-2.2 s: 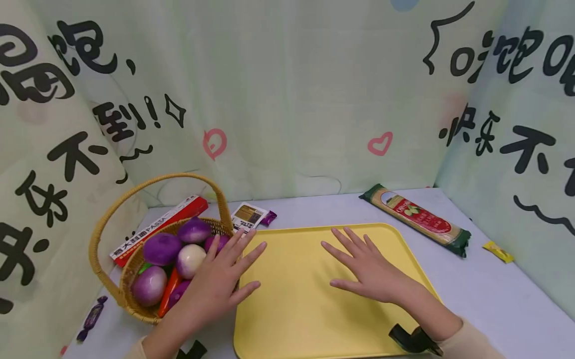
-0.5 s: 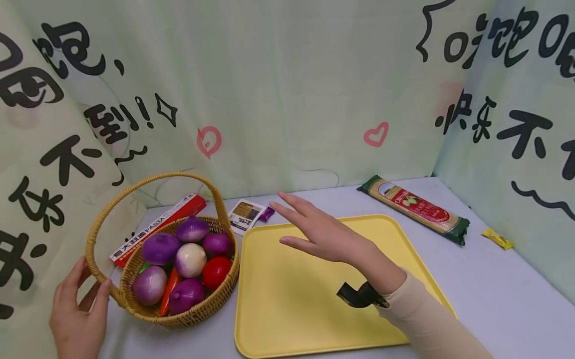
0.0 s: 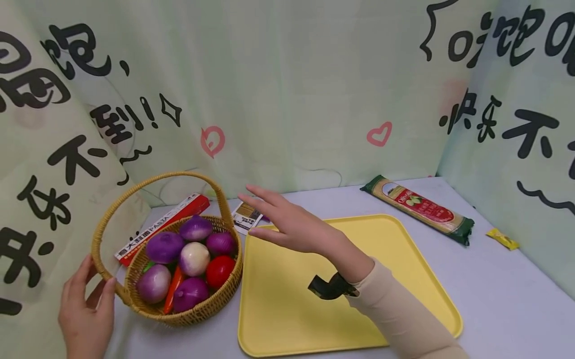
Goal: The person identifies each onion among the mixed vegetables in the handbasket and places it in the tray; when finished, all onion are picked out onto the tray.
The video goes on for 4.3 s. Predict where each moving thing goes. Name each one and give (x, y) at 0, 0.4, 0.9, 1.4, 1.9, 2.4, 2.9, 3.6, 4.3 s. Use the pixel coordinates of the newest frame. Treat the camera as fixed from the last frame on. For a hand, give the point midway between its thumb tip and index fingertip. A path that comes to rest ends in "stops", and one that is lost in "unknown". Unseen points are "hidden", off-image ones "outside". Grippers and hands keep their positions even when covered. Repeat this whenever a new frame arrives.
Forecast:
right hand: (254, 214) (228, 207) (209, 201) (205, 206) (203, 209) (202, 211) (197, 211) (200, 219) (194, 227)

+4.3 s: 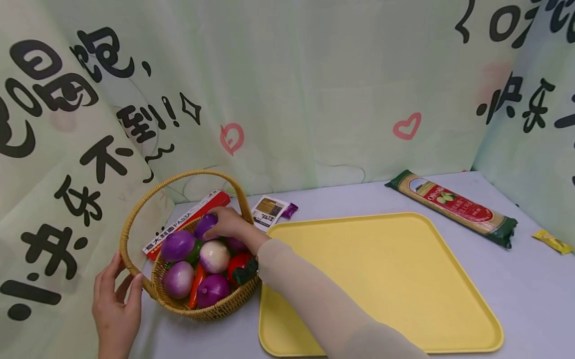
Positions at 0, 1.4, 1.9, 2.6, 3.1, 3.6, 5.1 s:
dark purple onion: (208, 226) (209, 215) (222, 217) (249, 218) (273, 215) (287, 211) (288, 218)
right hand: (215, 224) (215, 213) (229, 214) (256, 215) (281, 213) (294, 209) (295, 216)

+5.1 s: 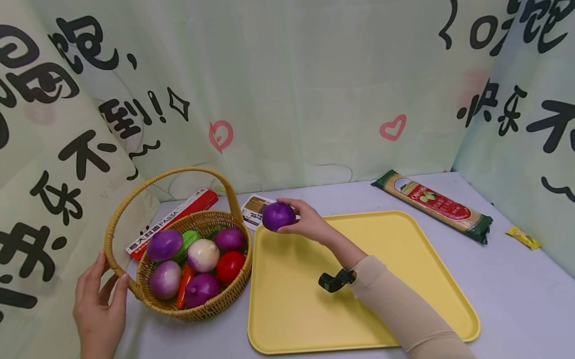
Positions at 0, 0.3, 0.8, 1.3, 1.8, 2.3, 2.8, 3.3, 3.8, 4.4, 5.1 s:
dark purple onion: (279, 216) (277, 221) (277, 224) (277, 227) (277, 231) (277, 233) stops
right hand: (285, 214) (284, 220) (283, 222) (284, 225) (284, 227) (284, 229) (284, 230) (285, 230) (287, 226) (291, 220) (293, 207)

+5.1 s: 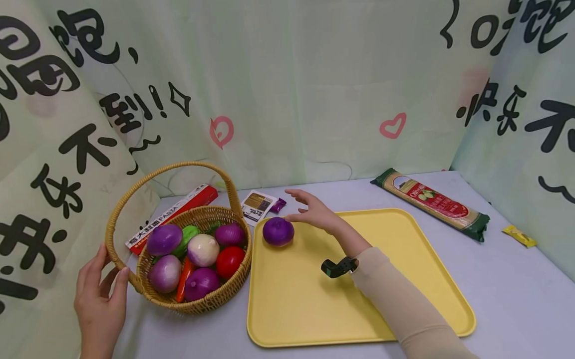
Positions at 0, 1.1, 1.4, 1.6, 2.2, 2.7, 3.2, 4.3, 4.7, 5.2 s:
right hand: (293, 203) (263, 199) (255, 200) (251, 202) (231, 207) (220, 209) (207, 211) (187, 227) (185, 228) (177, 232)

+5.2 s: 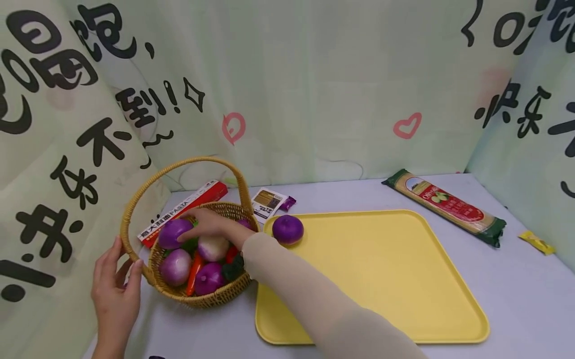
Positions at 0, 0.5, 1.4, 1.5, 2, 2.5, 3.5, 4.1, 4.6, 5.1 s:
bright purple onion: (176, 233) (175, 232) (186, 219) (188, 217) (196, 209) (211, 207) (244, 206) (257, 203) (267, 200) (283, 196)
right hand: (188, 227) (183, 228) (195, 215) (195, 212) (202, 206) (218, 204) (251, 203) (264, 201) (275, 198) (291, 194)

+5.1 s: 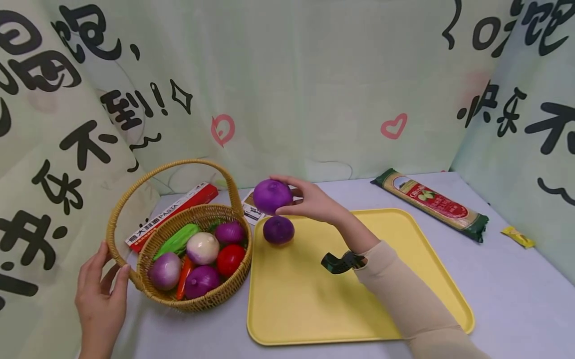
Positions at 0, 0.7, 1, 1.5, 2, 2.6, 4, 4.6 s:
bright purple onion: (272, 196) (290, 196) (297, 194) (308, 196) (312, 199) (319, 204) (326, 221) (329, 226)
right hand: (281, 195) (298, 194) (305, 192) (315, 193) (320, 197) (325, 201) (333, 218) (336, 222)

